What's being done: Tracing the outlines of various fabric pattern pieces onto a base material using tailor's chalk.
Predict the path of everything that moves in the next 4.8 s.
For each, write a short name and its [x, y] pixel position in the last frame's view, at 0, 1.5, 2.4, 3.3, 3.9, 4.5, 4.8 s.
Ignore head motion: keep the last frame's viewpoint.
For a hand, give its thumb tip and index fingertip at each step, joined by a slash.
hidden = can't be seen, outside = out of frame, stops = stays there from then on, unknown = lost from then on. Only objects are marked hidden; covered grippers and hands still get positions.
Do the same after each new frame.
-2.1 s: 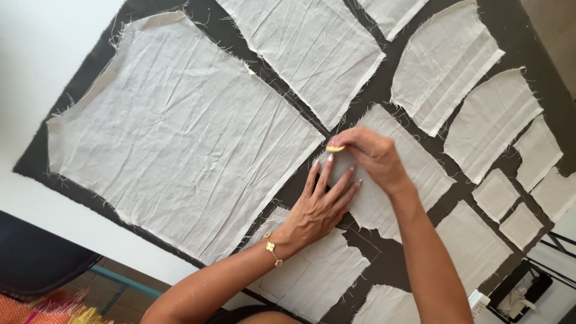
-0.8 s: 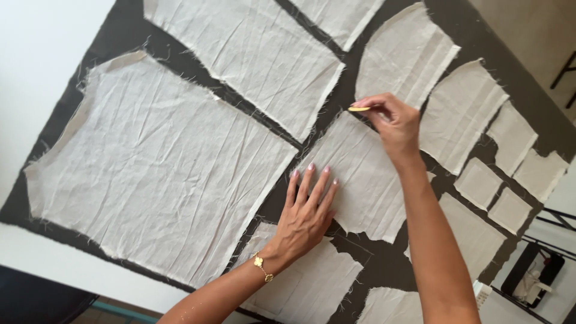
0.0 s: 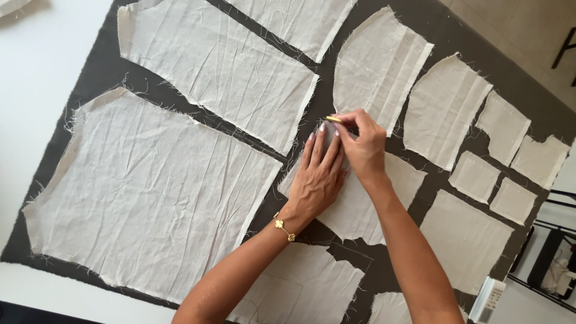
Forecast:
yellow tailor's chalk: [333, 119] [381, 144] [413, 161] [420, 166] [433, 175] stops
left hand: [343, 171]/[345, 142] [350, 174]/[348, 140] [348, 175]/[353, 144] [393, 196]/[402, 173] [390, 195]/[401, 172] [411, 205]/[429, 187] [409, 204]/[427, 185]
right hand: [333, 121]/[337, 118] [381, 148]/[385, 146] [413, 164]/[418, 164] [419, 169]/[424, 167] [431, 177]/[437, 177] stops

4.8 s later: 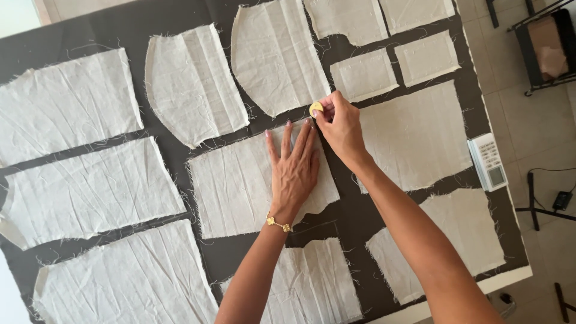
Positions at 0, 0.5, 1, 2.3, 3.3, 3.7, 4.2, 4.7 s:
yellow tailor's chalk: [316, 108] [324, 123] [332, 146] [345, 190] [208, 230] [198, 234] [205, 239] [202, 243]
left hand: [316, 153]/[314, 126] [317, 152]/[314, 126] [316, 153]/[314, 128] [316, 153]/[313, 128] [217, 261]/[202, 247] [173, 238]/[182, 228] [165, 236]/[183, 235] [196, 240]/[188, 232]
right hand: [315, 111]/[322, 107] [323, 127]/[328, 123] [330, 150]/[336, 146] [343, 194]/[349, 190] [206, 236]/[207, 223] [194, 237]/[202, 230] [202, 243]/[208, 236] [202, 246]/[204, 241]

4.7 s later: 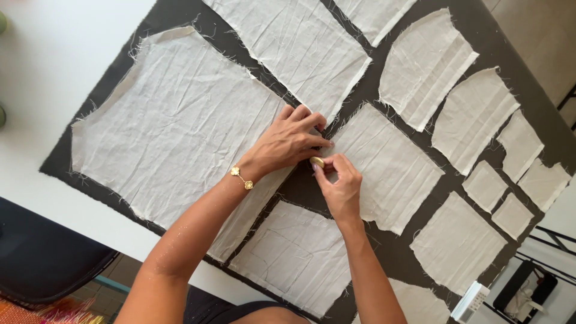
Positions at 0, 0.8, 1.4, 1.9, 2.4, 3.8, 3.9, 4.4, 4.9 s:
yellow tailor's chalk: [317, 162] [334, 179] [353, 199] [356, 206] [362, 217] [369, 230] [369, 231] [384, 242] [394, 249]
left hand: [322, 156]/[327, 147] [322, 167]/[327, 146] [324, 167]/[330, 146] [323, 165]/[330, 146] [322, 165]/[329, 146] [336, 225]/[362, 220] stops
right hand: [313, 164]/[320, 163] [330, 182]/[336, 183] [351, 203]/[356, 203] [353, 210]/[358, 210] [359, 220]/[364, 221] [368, 230]/[370, 227] [369, 231]/[371, 229] [383, 243]/[385, 241] [394, 252]/[396, 249]

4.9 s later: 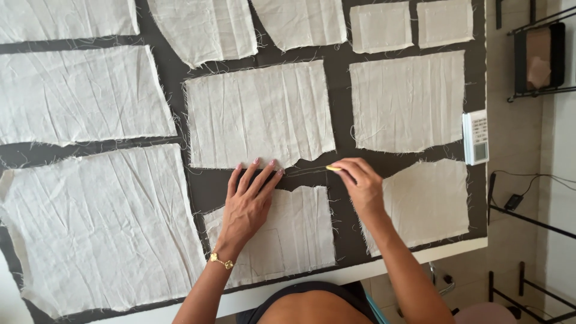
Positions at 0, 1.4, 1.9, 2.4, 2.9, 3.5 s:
yellow tailor's chalk: [333, 167] [350, 139] [445, 242] [508, 241] [510, 208] [480, 236]
tapered white fabric pattern piece: [420, 207] [420, 207] [420, 207] [420, 207] [420, 207] [413, 222]
left hand: [267, 191]/[282, 173] [334, 204]/[343, 184] [344, 271]/[353, 258] [371, 243]/[363, 231] [376, 234]/[357, 225] [360, 236]/[349, 239]
right hand: [336, 169]/[333, 166] [345, 145]/[354, 146] [442, 245]/[445, 247] [506, 247]/[510, 244] [511, 210]/[513, 209] [479, 240]/[466, 233]

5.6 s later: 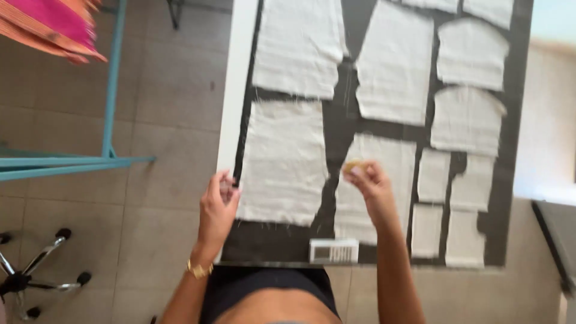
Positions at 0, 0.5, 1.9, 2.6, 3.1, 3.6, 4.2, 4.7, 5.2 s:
yellow tailor's chalk: [355, 167] [321, 159] [261, 155] [244, 144] [245, 124] [248, 102] [246, 146] [247, 161] [245, 185]
tapered white fabric pattern piece: [284, 163] [284, 157] [268, 151] stops
left hand: [237, 188]/[227, 170] [243, 205]/[233, 196] [271, 221]/[266, 194] [259, 200]/[256, 176] [260, 200]/[256, 174] [261, 201]/[256, 174] [239, 135]/[241, 119] [246, 134]/[247, 115] [247, 133]/[248, 115]
right hand: [353, 169]/[355, 163] [317, 166]/[323, 160] [259, 160]/[259, 147] [238, 146]/[242, 138] [239, 124]/[244, 117] [242, 103]/[246, 95] [242, 149]/[247, 141] [241, 163]/[246, 155] [241, 188]/[245, 180]

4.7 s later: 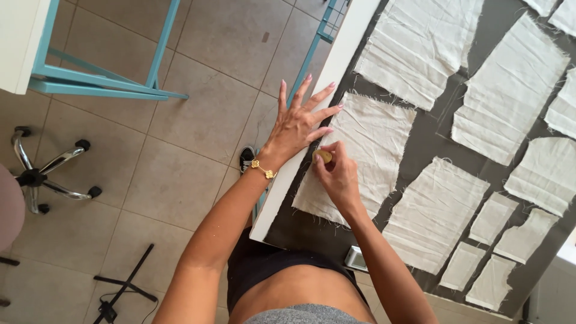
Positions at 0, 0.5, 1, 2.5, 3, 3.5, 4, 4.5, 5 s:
yellow tailor's chalk: [322, 157] [312, 180] [298, 205] [367, 89] [352, 90] [365, 91] [373, 96] [402, 103] [405, 107]
left hand: [332, 129]/[340, 109] [333, 128]/[341, 109] [333, 129]/[340, 110] [350, 134]/[362, 113] stops
right hand: [316, 157]/[323, 150] [306, 182]/[312, 175] [293, 211]/[296, 199] [364, 92]/[362, 86] [352, 92]/[350, 87] [366, 93]/[363, 88] [373, 98]/[371, 93] [399, 104]/[399, 99] [408, 107]/[406, 102]

